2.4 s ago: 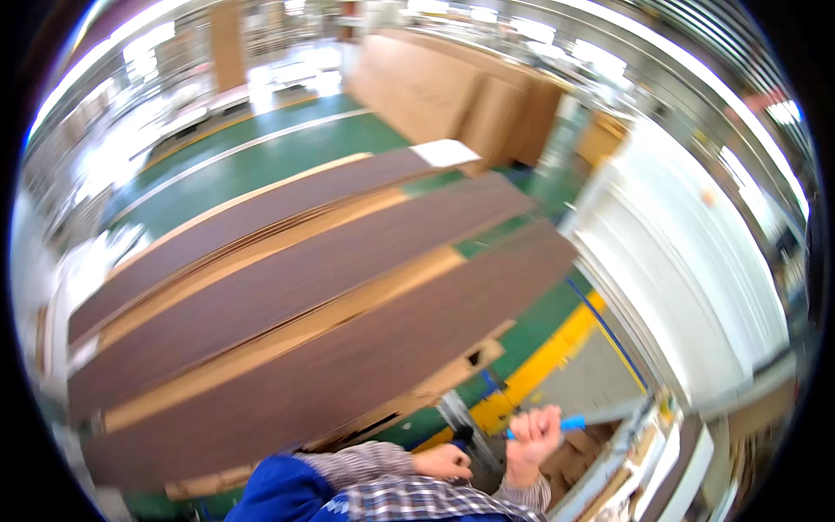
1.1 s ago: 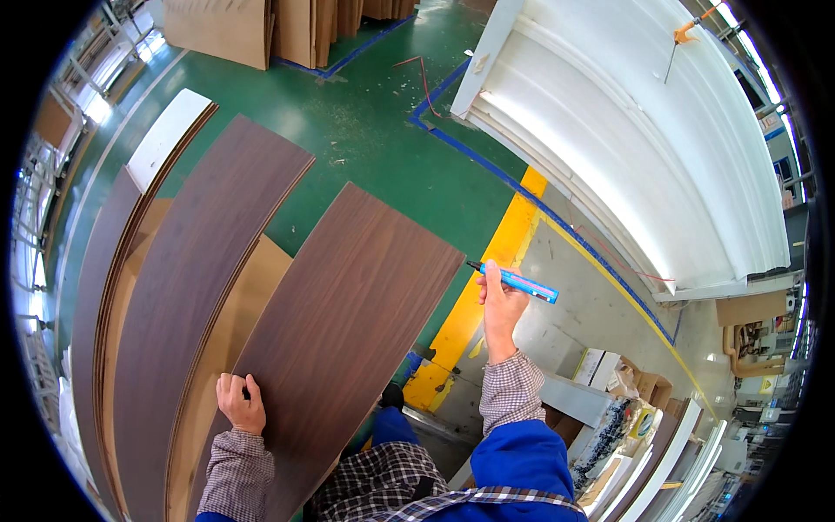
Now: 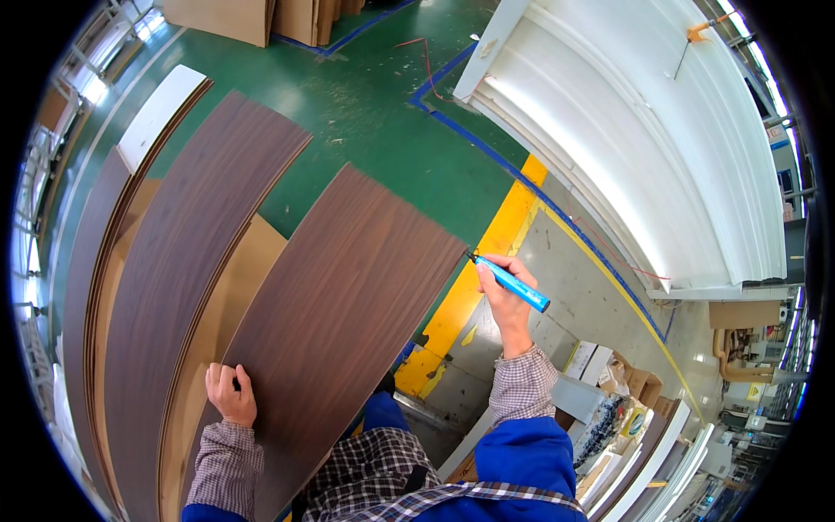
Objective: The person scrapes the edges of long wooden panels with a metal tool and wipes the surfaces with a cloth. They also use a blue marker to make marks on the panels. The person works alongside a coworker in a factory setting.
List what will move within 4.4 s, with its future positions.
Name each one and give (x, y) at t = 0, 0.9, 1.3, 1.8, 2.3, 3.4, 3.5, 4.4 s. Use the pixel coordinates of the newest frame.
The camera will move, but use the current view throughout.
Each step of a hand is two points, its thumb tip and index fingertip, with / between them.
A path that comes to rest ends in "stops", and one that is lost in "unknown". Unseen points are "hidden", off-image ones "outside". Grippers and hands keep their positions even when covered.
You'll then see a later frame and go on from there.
blue marker: (511, 283) (405, 431) (344, 502) outside outside outside outside outside
black marker cap: (236, 384) (248, 363) hidden hidden hidden hidden hidden hidden
left hand: (237, 368)/(234, 380) (252, 357)/(247, 365) (178, 486)/(176, 487) (176, 513)/(169, 510) (177, 516)/(170, 508) outside outside outside
right hand: (480, 267)/(486, 261) (375, 416)/(381, 408) (317, 489)/(322, 483) outside outside outside outside outside

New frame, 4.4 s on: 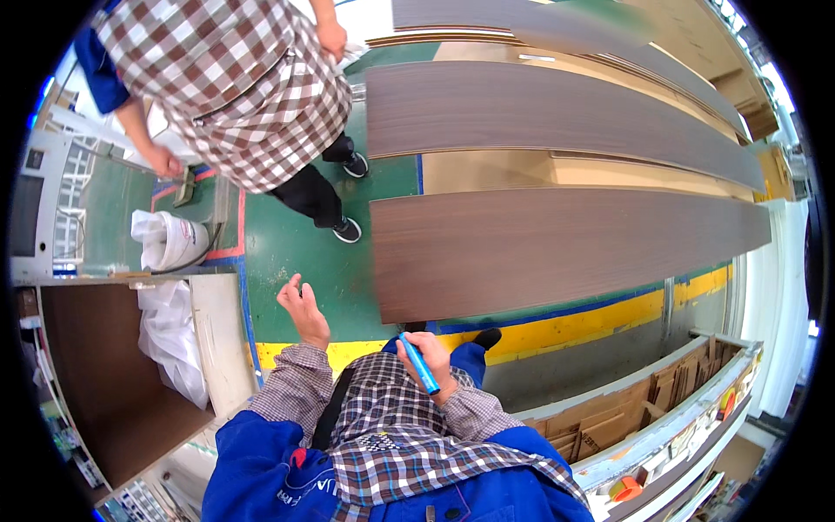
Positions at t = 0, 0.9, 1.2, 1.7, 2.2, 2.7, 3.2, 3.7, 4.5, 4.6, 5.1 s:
blue marker: (419, 364) (511, 259) (540, 235) (530, 169) (485, 166) (478, 165) (539, 160) (624, 168) (698, 180) (703, 183) (731, 196)
black marker cap: hidden hidden hidden hidden (431, 426) (416, 433) (440, 440) hidden hidden hidden (677, 384)
right hand: (400, 342)/(408, 334) (480, 261)/(478, 253) (501, 232)/(498, 229) (505, 180)/(502, 177) (460, 180)/(461, 184) (454, 186)/(458, 183) (526, 183)/(529, 180) (620, 188)/(621, 188) (695, 195)/(696, 195) (702, 196)/(703, 196) (731, 207)/(731, 206)

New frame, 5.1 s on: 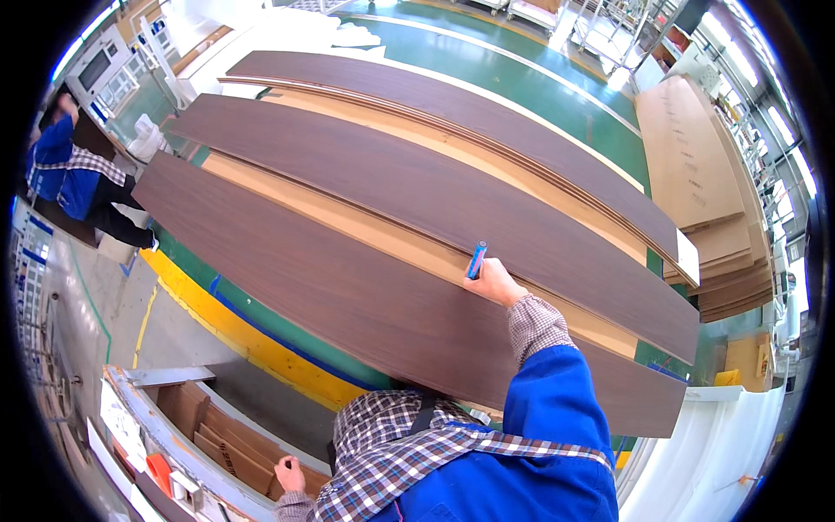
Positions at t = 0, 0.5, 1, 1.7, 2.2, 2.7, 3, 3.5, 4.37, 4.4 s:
blue marker: (476, 261) (568, 302) (633, 332) (684, 367) (712, 368) (685, 414) (666, 435) (657, 424) (600, 431) (589, 438)
black marker cap: (288, 463) (350, 475) (418, 483) (503, 482) (614, 438) (643, 437) (624, 447) hidden hidden hidden
left hand: (294, 459)/(291, 459) (356, 471)/(350, 469) (397, 518)/(393, 521) (510, 478)/(502, 477) (622, 434)/(616, 431) (653, 437)/(647, 431) (634, 450)/(628, 441) (630, 438)/(627, 435) (571, 450)/(565, 445) (558, 456)/(552, 451)
right hand: (466, 278)/(473, 279) (558, 316)/(560, 315) (623, 343)/(625, 344) (678, 375)/(679, 375) (705, 366)/(702, 362) (671, 427)/(668, 423) (650, 450)/(649, 443) (644, 446)/(641, 441) (587, 455)/(580, 450) (576, 461)/(568, 457)

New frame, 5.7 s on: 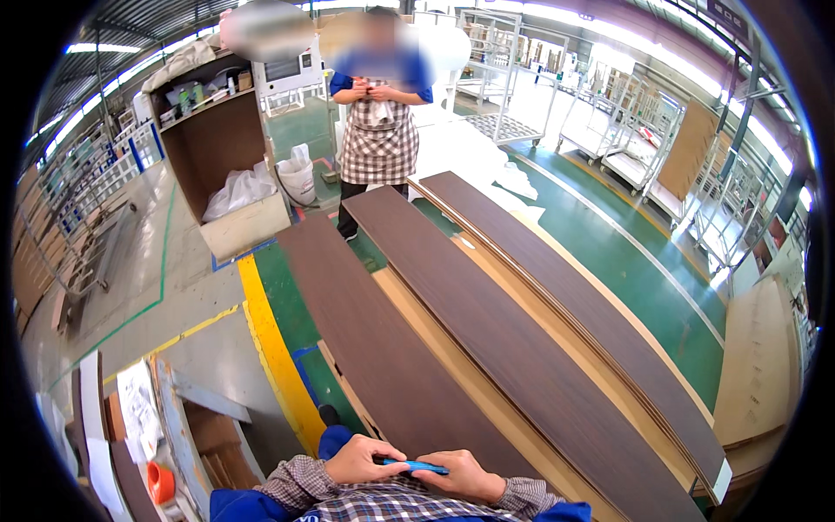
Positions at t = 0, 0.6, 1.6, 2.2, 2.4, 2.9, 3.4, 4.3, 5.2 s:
blue marker: (411, 466) (439, 356) (494, 311) (490, 310) (490, 310) (479, 322) (448, 220) (448, 220) hidden
black marker cap: hidden (411, 302) (496, 274) (497, 277) (497, 278) (497, 277) hidden hidden hidden
long brown wooden panel with white back: (722, 480) (722, 480) (491, 261) (491, 268) (492, 274) (530, 317) (498, 304) (491, 278) (443, 377)
left hand: (403, 466)/(405, 461) (381, 279)/(384, 289) (415, 196)/(408, 190) (418, 193)/(410, 192) (418, 196)/(411, 200) (420, 198)/(408, 204) (415, 193)/(400, 203) (384, 190)/(371, 203) (261, 247)/(256, 252)
right hand: (415, 475)/(416, 463) (415, 334)/(423, 334) (470, 290)/(470, 296) (468, 292)/(469, 298) (468, 294)/(469, 299) (465, 291)/(471, 295) (461, 283)/(475, 289) (466, 289)/(465, 295) (421, 393)/(427, 394)

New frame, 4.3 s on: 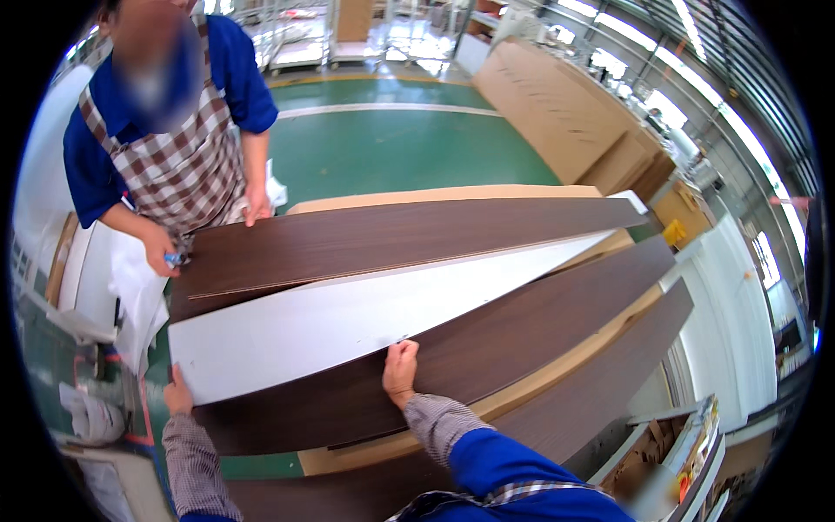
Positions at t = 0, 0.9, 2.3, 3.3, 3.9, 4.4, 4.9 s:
long brown wooden panel with white back: (385, 305) (502, 437) (501, 519) (560, 499) (534, 452) (537, 450) (500, 474)
left hand: (175, 364)/(180, 385) outside outside outside outside unknown
right hand: (393, 345)/(397, 348) (492, 429)/(483, 421) outside (526, 470)/(519, 452) (487, 465)/(484, 458) (499, 489)/(496, 482) (501, 495)/(503, 490)

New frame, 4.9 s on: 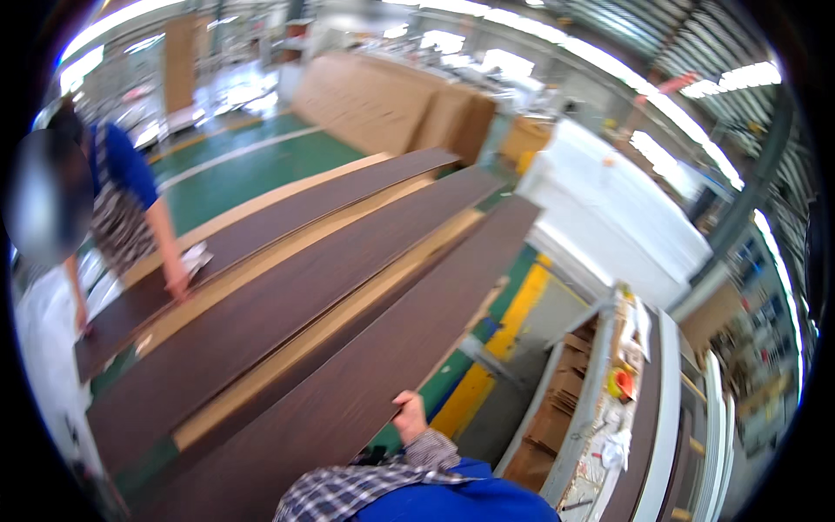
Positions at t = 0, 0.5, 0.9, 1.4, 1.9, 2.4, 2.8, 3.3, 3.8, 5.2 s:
long brown wooden panel with white back: (376, 372) (274, 451) (260, 458) (249, 458) stops
left hand: outside outside outside (176, 521)/outside outside (226, 479)/(205, 467) (154, 518)/(143, 521) (271, 480)/(247, 461) (250, 479)/(227, 459) (442, 452)/(432, 450)
right hand: (397, 398)/(396, 393) (420, 381)/(413, 373) (419, 378)/(413, 375) (420, 384)/(421, 363) (410, 343)/(418, 338) (283, 441)/(278, 411) (282, 444)/(275, 414) (275, 449)/(266, 419) (314, 401)/(320, 379) (565, 491)/(570, 489)

